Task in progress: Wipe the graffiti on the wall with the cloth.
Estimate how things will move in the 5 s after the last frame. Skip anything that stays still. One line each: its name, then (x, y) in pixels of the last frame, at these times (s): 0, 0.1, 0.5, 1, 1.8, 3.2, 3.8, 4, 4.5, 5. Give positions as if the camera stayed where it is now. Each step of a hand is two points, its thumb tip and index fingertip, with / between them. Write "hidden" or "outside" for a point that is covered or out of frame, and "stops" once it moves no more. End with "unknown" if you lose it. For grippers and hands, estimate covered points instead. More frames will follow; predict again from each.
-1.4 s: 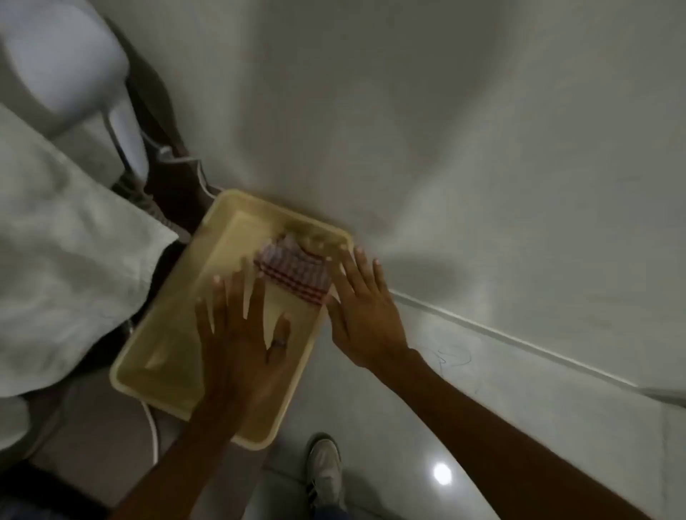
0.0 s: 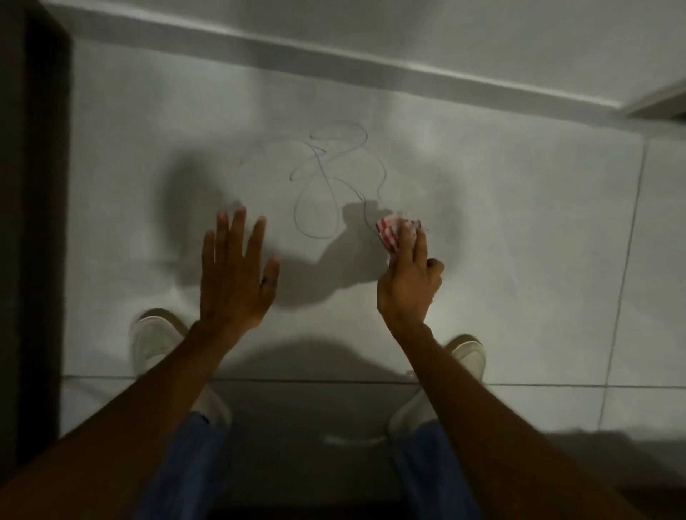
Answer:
red and white checkered cloth: (397, 232) (396, 230) (371, 217) (341, 195) (370, 142) (317, 174) (250, 152) (267, 181) (390, 142) (299, 211)
left hand: (273, 255)/(254, 215) (275, 248)/(254, 212) (267, 227)/(250, 197) stops
right hand: (391, 260)/(410, 223) (394, 254)/(409, 222) (371, 235)/(372, 202) (343, 208)/(342, 175) (364, 151)/(381, 121) (311, 188)/(314, 155) (230, 165)/(230, 128) (257, 199)/(247, 166) (379, 144)/(403, 121) (289, 231)/(281, 199)

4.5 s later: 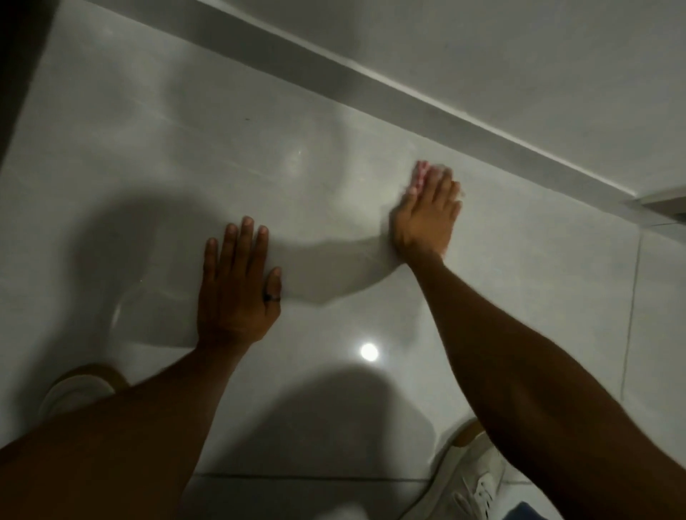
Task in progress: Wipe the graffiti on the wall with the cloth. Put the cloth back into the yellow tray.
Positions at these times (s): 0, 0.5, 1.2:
red and white checkered cloth: (431, 187) (316, 249) (179, 199)
right hand: (416, 187)/(442, 168) (300, 271)/(295, 230) (232, 6)/(171, 97)

